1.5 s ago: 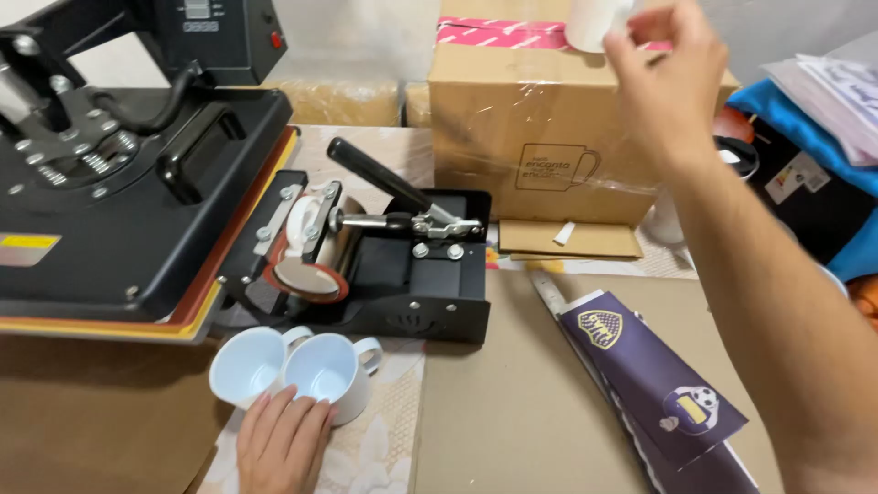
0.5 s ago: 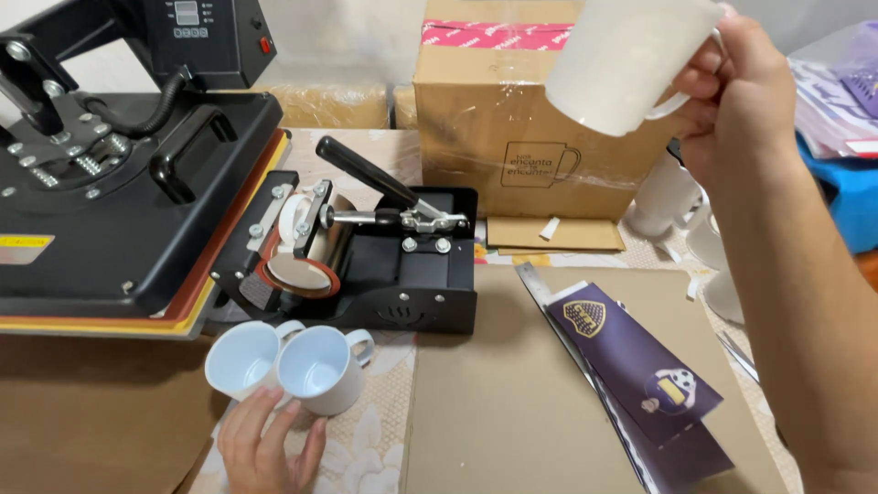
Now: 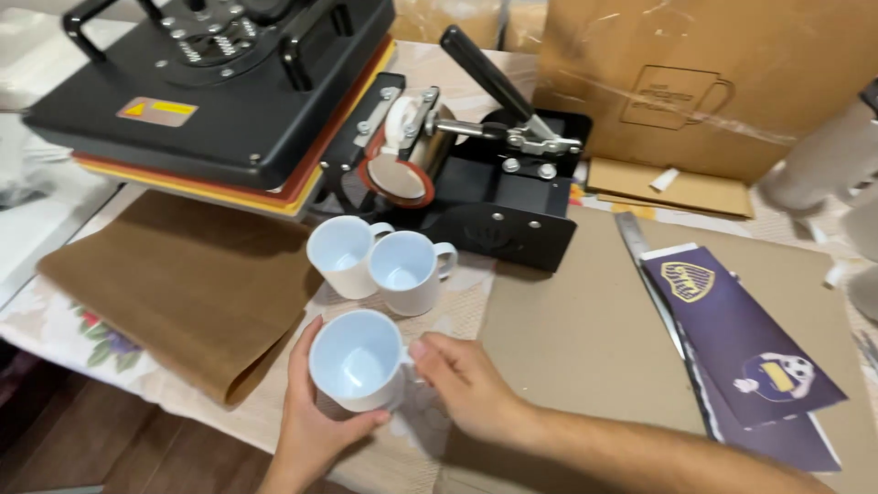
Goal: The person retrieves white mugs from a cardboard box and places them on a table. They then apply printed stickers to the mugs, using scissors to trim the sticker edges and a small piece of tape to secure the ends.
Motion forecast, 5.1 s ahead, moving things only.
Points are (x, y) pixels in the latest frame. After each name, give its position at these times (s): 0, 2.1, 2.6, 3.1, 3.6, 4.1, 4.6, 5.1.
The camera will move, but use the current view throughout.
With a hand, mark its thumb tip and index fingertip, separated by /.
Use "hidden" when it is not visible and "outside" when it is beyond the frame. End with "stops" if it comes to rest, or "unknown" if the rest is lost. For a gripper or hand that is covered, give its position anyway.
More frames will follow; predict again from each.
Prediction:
white mug: (359, 362) (319, 294) (319, 294) (319, 294) (319, 294) hidden hidden hidden
white mug: hidden (706, 248) (387, 339) (421, 306) (421, 306) hidden hidden hidden
cardboard box of mugs: (693, 82) (693, 82) (693, 82) (693, 82) (693, 82) (693, 38) (709, 43) (684, 71)
left hand: (386, 416)/(319, 321) (306, 357)/(240, 336) (287, 367)/(269, 353) unknown
right hand: (417, 344)/(431, 380) (761, 293)/(735, 316) (422, 330)/(449, 353) (765, 164)/(813, 151) outside outside outside (817, 11)/(767, 12)

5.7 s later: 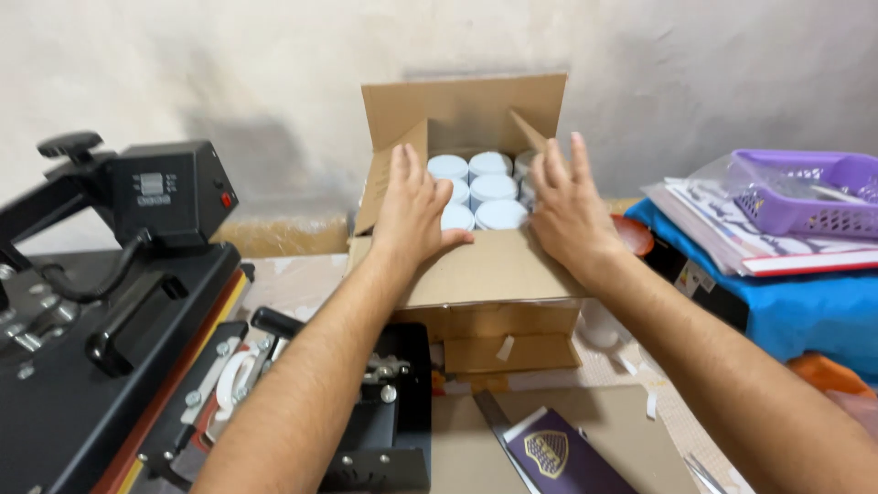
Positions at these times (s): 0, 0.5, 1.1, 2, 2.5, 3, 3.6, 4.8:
white mug: (501, 215) (501, 215) (501, 215) (501, 215) (505, 216) (505, 211) (501, 204) outside
cardboard box of mugs: (480, 247) (495, 253) (485, 251) (482, 250) (477, 248) (478, 248) (478, 251) (475, 272)
left hand: (478, 245)/(431, 191) (436, 236)/(382, 168) (438, 232)/(368, 192) (481, 223)/(473, 185) (516, 224)/(495, 197) (526, 217)/(495, 185) (523, 208)/(496, 173) outside
right hand: (532, 224)/(547, 192) (553, 214)/(584, 199) (533, 226)/(563, 197) (529, 221)/(568, 200) (549, 187)/(565, 190) (550, 194)/(557, 192) (546, 198)/(561, 191) outside/(867, 476)

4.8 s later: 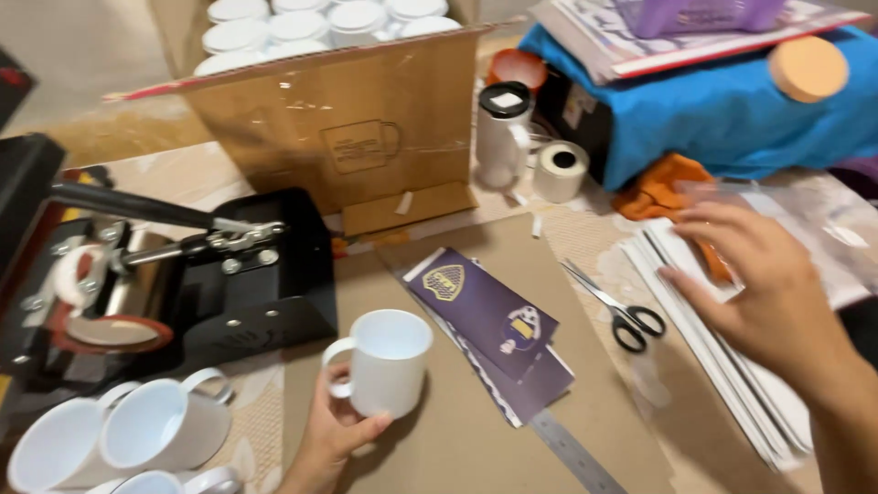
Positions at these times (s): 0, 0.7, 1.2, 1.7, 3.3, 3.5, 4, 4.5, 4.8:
white mug: (386, 362) (384, 364) (385, 363) (388, 363) (384, 328) (399, 352) (391, 382) (389, 360) (367, 336)
orange cloth: (668, 192) (668, 192) (668, 192) (662, 187) hidden hidden hidden (672, 244) (400, 334)
left hand: (387, 418)/(355, 359) (354, 418)/(348, 400) (349, 411)/(348, 406) (369, 419)/(362, 407) (360, 364)/(338, 364) (378, 387)/(351, 382) (380, 419)/(339, 415) (362, 388)/(343, 395) (373, 376)/(382, 392)
right hand: (670, 272)/(679, 227) (722, 262)/(732, 241) (798, 290)/(783, 276) (681, 200)/(686, 188) unknown

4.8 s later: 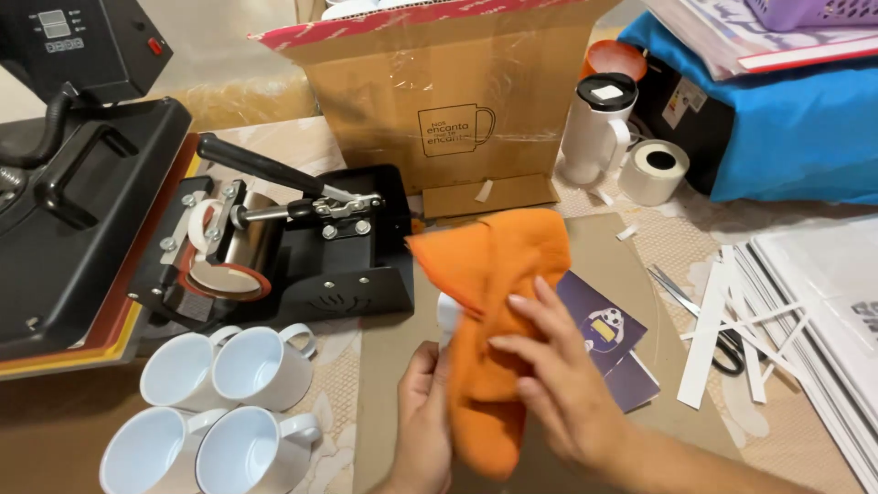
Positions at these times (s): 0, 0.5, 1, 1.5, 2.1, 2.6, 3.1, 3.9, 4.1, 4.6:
white mug: (449, 316) (475, 382) (436, 341) (449, 341) (469, 356) (473, 361) stops
orange cloth: (491, 316) (563, 385) (549, 347) (730, 169) (697, 230) stops
purple football crest sticker: (601, 318) (601, 318) (601, 318) (601, 318) (560, 301) (579, 284) (586, 278) (756, 357) (775, 344) (731, 303)
blue and white photo sticker: hidden hidden hidden hidden hidden hidden hidden (533, 275) (519, 267) (485, 248)
left hand: (451, 355)/(457, 372) (459, 409)/(419, 395) (434, 389)/(414, 361) (440, 378)/(415, 383) (461, 396)/(434, 393) (455, 401)/(436, 407) (458, 310)/(473, 289) (463, 257)/(466, 267) (438, 244)/(442, 256) (434, 243)/(438, 255)
right hand: (532, 375)/(509, 343) (514, 391)/(485, 320) (507, 376)/(509, 322) (714, 212)/(770, 155) (595, 315)/(607, 282) (619, 276)/(620, 270) (624, 281)/(615, 274) (707, 326)/(686, 299) (730, 323)/(706, 291) (754, 276)/(731, 257)

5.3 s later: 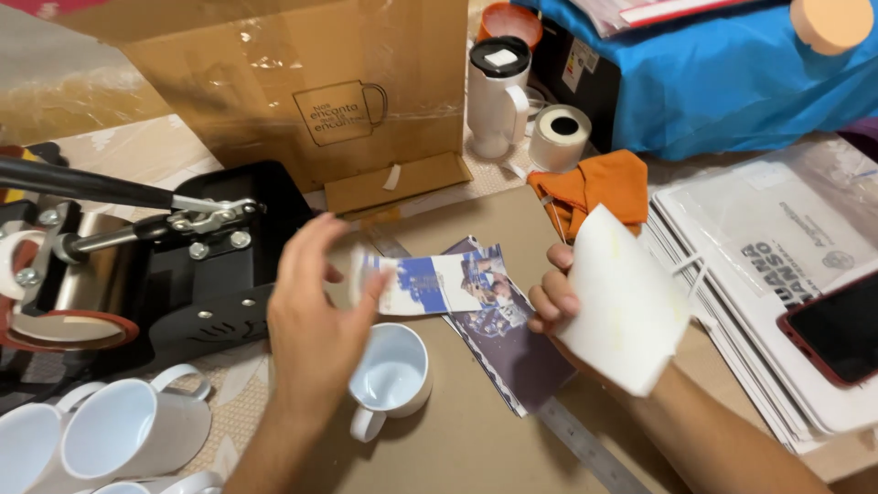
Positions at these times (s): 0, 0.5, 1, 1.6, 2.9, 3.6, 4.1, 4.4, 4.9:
white mug: (392, 370) (392, 370) (392, 370) (392, 370) (385, 373) (350, 356) (371, 374) (376, 368) (363, 388)
purple football crest sticker: (624, 302) (450, 254) (379, 238) (376, 275) (408, 367) (367, 378) (342, 344) (344, 342) (331, 369)
left hand: (397, 283)/(357, 235) (311, 284)/(315, 278) (245, 263)/(252, 293) (234, 302)/(246, 288) (387, 442)/(337, 344) (296, 483)/(301, 322) (369, 429)/(311, 398) (380, 422)/(316, 382) (364, 446)/(318, 415)
right hand: (619, 252)/(570, 265) (469, 262)/(480, 223) (493, 223)/(471, 214) (494, 242)/(488, 219) (427, 375)/(435, 359) (395, 364)/(398, 357) (407, 396)/(401, 379) (408, 387)/(415, 378) (404, 409)/(403, 401)

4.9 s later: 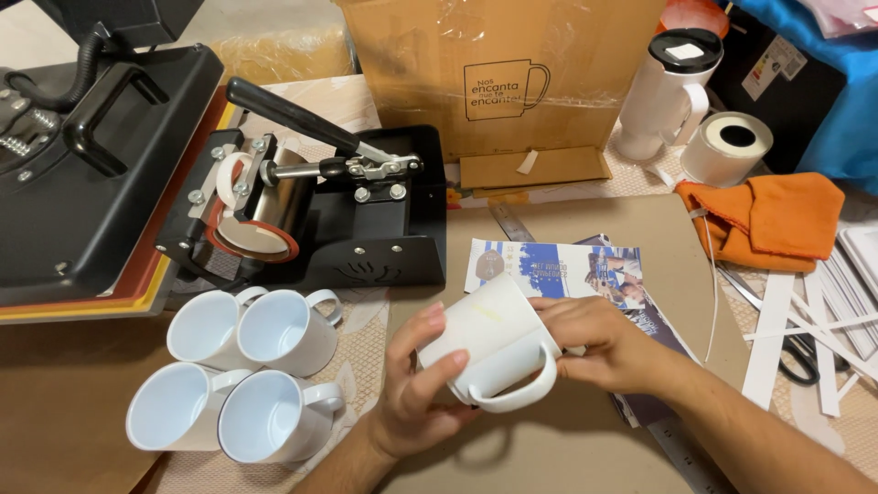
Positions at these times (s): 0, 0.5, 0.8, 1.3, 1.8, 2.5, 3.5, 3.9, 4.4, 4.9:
white mug: (494, 346) (493, 353) (495, 356) (492, 353) (501, 346) (517, 376) (514, 372) (517, 371) (517, 364) (521, 364)
purple football crest sticker: (480, 318) (463, 294) (444, 314) (463, 318) (490, 299) (524, 345) stops
left hand: (486, 399)/(458, 357) (429, 341)/(429, 289) (390, 322)/(439, 317) (425, 352)/(458, 314) (474, 445)/(464, 317) (499, 416)/(501, 353) (512, 420)/(501, 349) (515, 422)/(502, 350) (516, 414)/(503, 350) (514, 407)/(492, 337)
right hand: (546, 373)/(534, 367) (540, 399)/(536, 372) (543, 396)/(554, 377) (539, 393)/(555, 377) (534, 372)/(542, 365) (551, 445)/(524, 402) (539, 417)/(538, 410) (539, 416)/(539, 410) (577, 371)/(525, 365) (549, 349)/(535, 360)

